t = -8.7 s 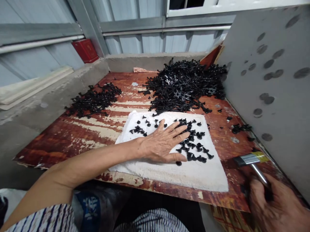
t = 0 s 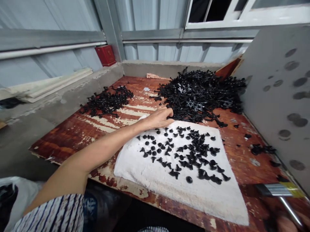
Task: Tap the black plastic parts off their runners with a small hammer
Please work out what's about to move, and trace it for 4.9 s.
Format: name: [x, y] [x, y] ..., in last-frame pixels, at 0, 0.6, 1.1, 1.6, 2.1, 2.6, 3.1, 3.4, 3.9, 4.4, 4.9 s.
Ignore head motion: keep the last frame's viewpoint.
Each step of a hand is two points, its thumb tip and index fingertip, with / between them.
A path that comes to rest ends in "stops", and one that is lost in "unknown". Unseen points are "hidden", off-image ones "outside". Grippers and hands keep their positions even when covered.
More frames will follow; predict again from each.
small hammer with yellow and black head: hidden hidden outside [242, 226] [200, 221] [184, 195] [185, 191] [177, 188] [171, 190] [177, 191] [179, 191]
black plastic runner with branching arms: hidden [172, 110] [198, 182] [200, 222] [183, 218] [126, 167] [136, 174] [157, 195] [149, 208] [131, 169] [132, 165]
left hand: [170, 119]/[169, 119] [168, 114]/[174, 111] [218, 187]/[213, 165] [193, 230]/[190, 197] [182, 230]/outside [139, 158]/[138, 167] [146, 162]/[145, 164] [153, 191]/[155, 191] [153, 203]/[152, 214] [144, 161]/[140, 167] [143, 153]/[139, 158]

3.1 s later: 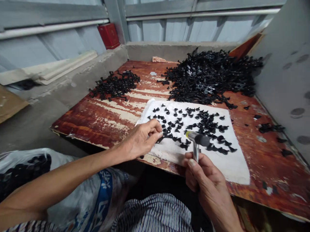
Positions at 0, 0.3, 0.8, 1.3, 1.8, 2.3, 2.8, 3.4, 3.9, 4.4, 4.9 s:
small hammer with yellow and black head: [196, 155] [190, 151] [184, 153] [190, 154] [191, 155] stops
black plastic runner with branching arms: [151, 143] [171, 158] [165, 167] [146, 139] [146, 136] [147, 132] [147, 129] [146, 127] [147, 124] [145, 125] [141, 135]
left hand: [160, 134]/[159, 135] [167, 155]/[168, 156] [168, 163]/[166, 172] [158, 132]/[155, 137] [156, 127]/[153, 131] [156, 124]/[152, 128] [156, 123]/[155, 129] [154, 119]/[154, 124] [154, 118]/[152, 121] [151, 119]/[151, 121] [146, 128]/[146, 132]
right hand: [189, 157]/[184, 156] [180, 153]/[180, 156] [174, 155]/[175, 161] [182, 155]/[179, 153] [184, 156]/[180, 155] [183, 156]/[181, 155] [182, 156]/[180, 155] [182, 157]/[180, 156] stops

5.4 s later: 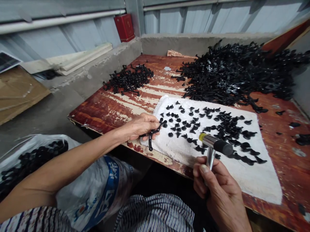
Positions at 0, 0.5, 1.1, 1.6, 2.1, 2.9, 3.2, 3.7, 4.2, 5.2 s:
small hammer with yellow and black head: [210, 162] [210, 162] [210, 161] [210, 161] [210, 161] [202, 157] [198, 140] [185, 125] [177, 125] [181, 117]
right hand: [200, 163]/[196, 161] [200, 163]/[196, 161] [200, 163]/[195, 160] [200, 163]/[196, 160] [199, 163]/[195, 160] [200, 163]/[194, 151] [197, 146]/[190, 136] [187, 135]/[179, 118] [189, 136]/[175, 115] [178, 124]/[177, 128]

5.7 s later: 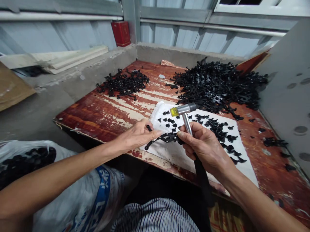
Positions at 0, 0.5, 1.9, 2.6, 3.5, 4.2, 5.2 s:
small hammer with yellow and black head: [188, 128] [186, 134] [203, 145] [205, 157] [196, 150] [203, 137] [204, 154]
black plastic runner with branching arms: [166, 137] [167, 141] [159, 140] stops
left hand: [162, 132]/[154, 128] [171, 140]/[164, 147] [166, 136]/[162, 137] [167, 137]/[163, 137] [165, 138]/[163, 137] [166, 138]/[162, 136] [163, 136]/[162, 136]
right hand: [176, 132]/[183, 133] [174, 136]/[181, 141] [198, 147]/[195, 151] [204, 160]/[197, 162] [199, 159]/[191, 140] [202, 154]/[198, 128] [205, 165]/[202, 144]

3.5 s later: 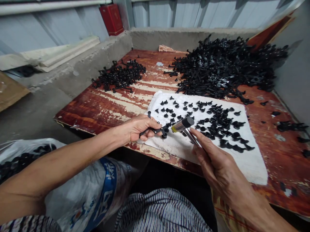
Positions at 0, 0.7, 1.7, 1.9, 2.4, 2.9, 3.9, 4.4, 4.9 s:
small hammer with yellow and black head: [194, 140] [199, 125] [203, 143] [203, 144] [201, 145] [199, 146] stops
right hand: [198, 149]/[188, 129] [200, 144]/[193, 115] [204, 154]/[201, 132] [204, 155]/[201, 133] [203, 155]/[200, 133] [202, 156]/[197, 134] [202, 157]/[195, 136] stops

